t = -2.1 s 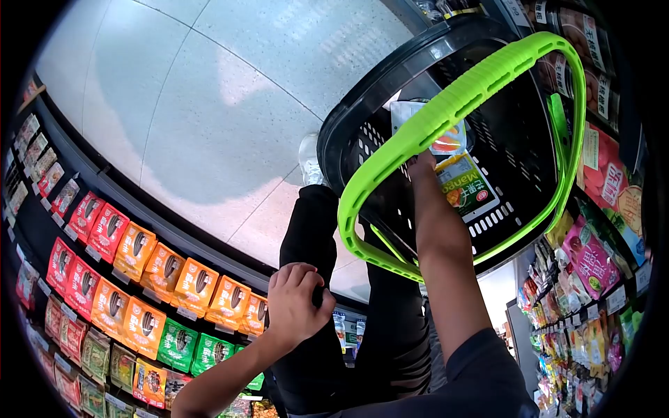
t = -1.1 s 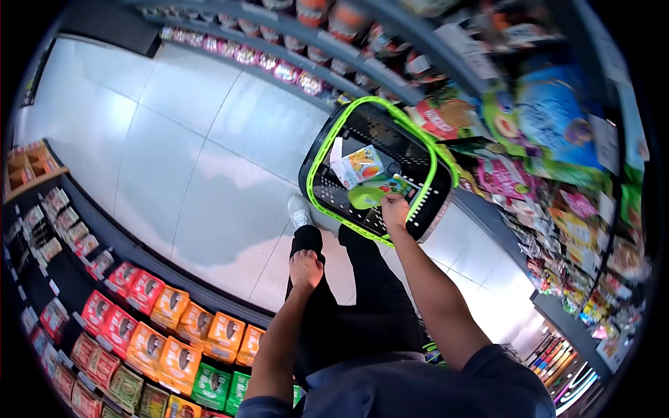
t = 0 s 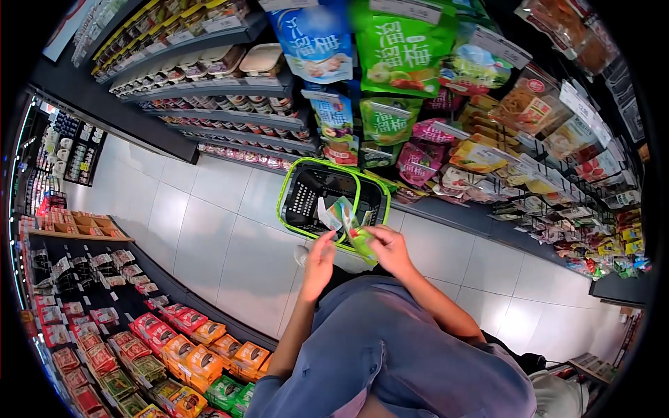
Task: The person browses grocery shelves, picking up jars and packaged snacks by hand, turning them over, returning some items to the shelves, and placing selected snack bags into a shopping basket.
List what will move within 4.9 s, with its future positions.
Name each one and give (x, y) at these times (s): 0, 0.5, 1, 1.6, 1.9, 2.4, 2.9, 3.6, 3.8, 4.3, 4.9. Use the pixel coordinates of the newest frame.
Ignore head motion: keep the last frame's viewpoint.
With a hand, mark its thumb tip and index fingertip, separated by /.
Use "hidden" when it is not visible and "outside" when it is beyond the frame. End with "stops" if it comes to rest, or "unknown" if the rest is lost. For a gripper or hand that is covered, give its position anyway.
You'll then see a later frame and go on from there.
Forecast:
round green plum snack pouch: (355, 232) (372, 228) (386, 222) (436, 174) (470, 111) (480, 84) (479, 83) (475, 83) (476, 82) (474, 78) (473, 72)
left hand: (333, 250)/(333, 233) (353, 226)/(360, 220) (367, 208)/(374, 205) (444, 150)/(435, 142) (481, 92)/(476, 80) (497, 61)/(484, 53) (487, 51)/(476, 44) (475, 52)/(467, 44) (470, 52)/(464, 40) (473, 51)/(463, 38) (401, 137)/(397, 137)
right hand: (370, 240)/(364, 230) (395, 247)/(398, 229) (415, 210)/(411, 205) (463, 169)/(461, 162) (504, 106)/(497, 101) (514, 78)/(506, 76) (512, 71)/(506, 69) (509, 69)/(503, 68) (511, 67)/(505, 65) (508, 64)/(503, 62) (473, 178)/(469, 174)

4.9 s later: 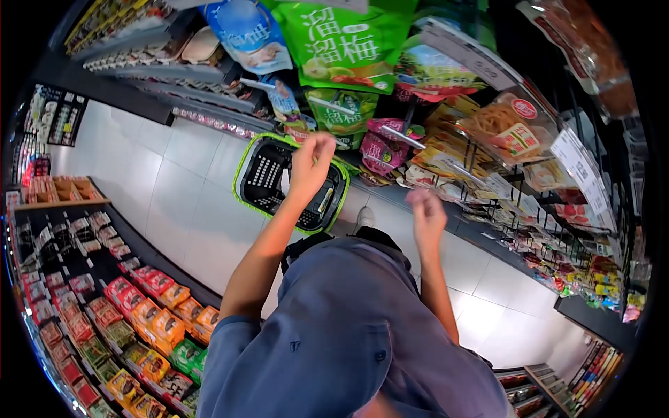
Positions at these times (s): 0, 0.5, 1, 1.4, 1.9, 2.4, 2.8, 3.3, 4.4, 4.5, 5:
black shopping basket with green handles: (291, 185) (291, 185) (290, 182) (295, 185) (332, 201) (359, 212) (366, 214) (380, 219) (437, 261) (443, 263) (458, 265)
left hand: (333, 145)/(330, 144) (279, 245)/(277, 248) (298, 214)/(292, 209) (312, 226)/(303, 211) (355, 246)/(351, 243) (335, 260)/(334, 260) (311, 271)/(311, 272) (301, 283)/(301, 284) (358, 299)/(360, 299) (364, 298)/(366, 297) (377, 300)/(375, 299)
right hand: (418, 198)/(416, 192) (396, 244)/(394, 245) (361, 266)/(362, 265) (367, 277)/(368, 276) (405, 288)/(404, 287) (405, 276)/(403, 278) (335, 245)/(342, 233) (357, 274)/(361, 270) (496, 299)/(491, 306) (493, 298)/(489, 304) (449, 292)/(450, 286)

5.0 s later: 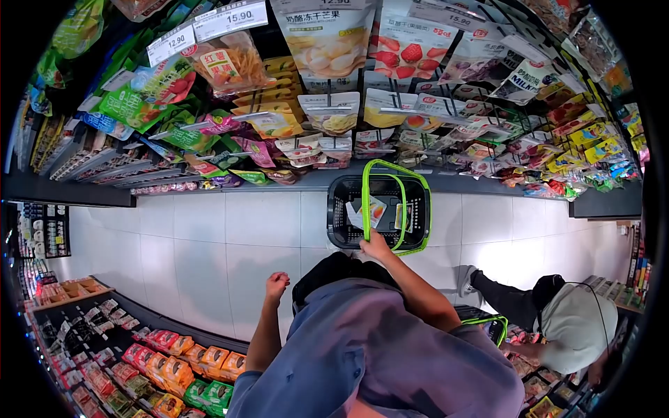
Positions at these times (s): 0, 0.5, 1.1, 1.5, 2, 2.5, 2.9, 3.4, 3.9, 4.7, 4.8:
green and yellow dried mango packet: (402, 216) (402, 216) (402, 216) (402, 216) (399, 220) (400, 221) (400, 236) (398, 223) (451, 208) (490, 177) (493, 172)
black shopping basket with green handles: (378, 212) (365, 209) (354, 210) stops
left hand: (284, 274)/(286, 275) (292, 259)/(294, 259) (313, 266)/(313, 269) (367, 270)/(356, 279) (385, 269)/(369, 279) (382, 271)/(366, 279) (399, 257)/(381, 237) (428, 234)/(426, 229) (505, 211)/(497, 206) (540, 174)/(533, 170) (543, 168)/(535, 162)
right hand: (359, 241)/(364, 235) (333, 244)/(337, 238) (386, 250)/(388, 250) (401, 223)/(398, 222) (385, 218)/(386, 217) (393, 214)/(393, 215) (414, 226)/(410, 225) (459, 203)/(459, 186) (518, 213)/(508, 210) (551, 162)/(545, 158) (554, 158)/(548, 155)

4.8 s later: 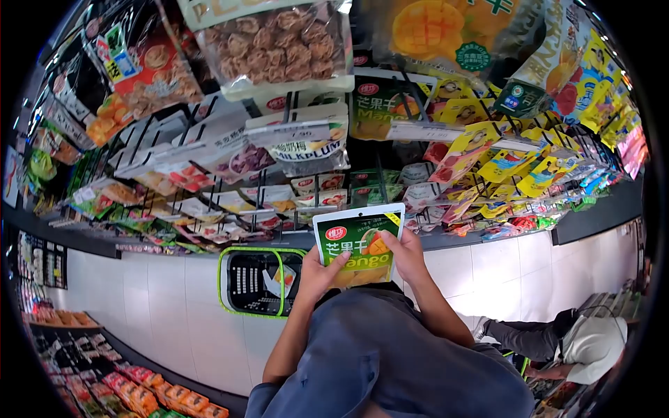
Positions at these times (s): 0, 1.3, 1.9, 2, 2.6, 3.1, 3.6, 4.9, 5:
green and yellow dried mango packet: (359, 247) (404, 160) (400, 158) (401, 158) (397, 158) (403, 153) (399, 139) stops
left hand: (348, 254)/(343, 245) (397, 137)/(370, 127) (399, 128)/(372, 122) (393, 141)/(363, 126) (382, 175)/(358, 151) (383, 174)/(362, 146) (344, 265)/(341, 257) (305, 341)/(304, 343) (298, 343)/(297, 346)
right hand: (384, 233)/(378, 229) (440, 151)/(431, 145) (436, 149)/(429, 144) (430, 157)/(426, 148) (420, 194)/(445, 162) (414, 191)/(439, 159) (378, 253)/(375, 247) (357, 276)/(357, 277) (354, 280)/(355, 282)

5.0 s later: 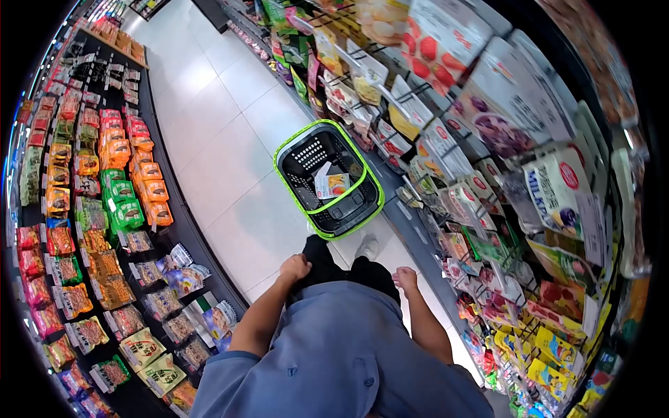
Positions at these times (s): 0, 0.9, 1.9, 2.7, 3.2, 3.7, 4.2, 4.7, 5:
white dried mango packet: (332, 185) (332, 185) (329, 181) (316, 197) (342, 228) (351, 225) (334, 194) (324, 181) (351, 181)
left hand: (309, 263)/(303, 263) (289, 235)/(292, 232) (282, 225)/(288, 223) (321, 220)/(320, 219) (330, 234)/(329, 224) (329, 215)/(334, 206) (320, 197)/(327, 185) (309, 189)/(318, 177) (339, 192)/(348, 176)
right hand: (398, 269)/(396, 269) (315, 180)/(315, 182) (331, 185)/(331, 187) (324, 197)/(324, 198) (355, 248)/(348, 255) (410, 241)/(406, 236) (344, 218)/(347, 209) (331, 198)/(335, 192) (359, 196)/(359, 193)

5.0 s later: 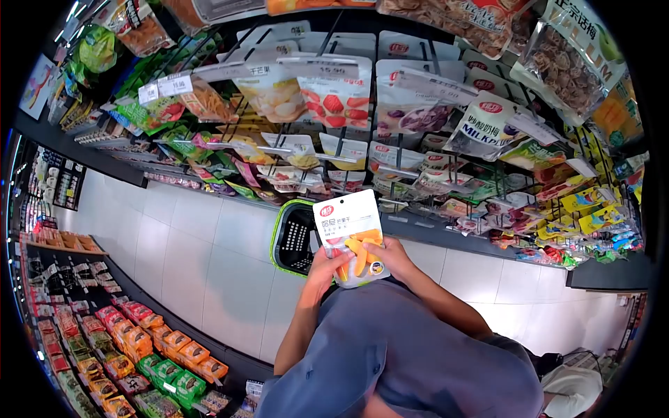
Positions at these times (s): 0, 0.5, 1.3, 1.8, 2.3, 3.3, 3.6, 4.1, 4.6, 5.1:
white dried mango packet: (352, 238) (370, 224) (383, 218) (389, 200) (393, 187) (392, 175) (393, 167) stops
left hand: (352, 253)/(347, 237) (373, 240)/(367, 226) (373, 204)/(372, 201) (388, 182)/(381, 178) (387, 176)/(380, 172) (393, 160)/(385, 161) (374, 173)/(364, 171) (318, 298)/(321, 306) (313, 300)/(313, 305) (305, 309)/(306, 314)
right hand: (366, 244)/(363, 241) (385, 229)/(380, 225) (398, 214)/(394, 211) (406, 196)/(406, 196) (410, 187)/(412, 188) (410, 181)/(413, 183) (409, 192)/(413, 188) (435, 272)/(433, 276) (418, 266)/(418, 266) (409, 278)/(410, 280)

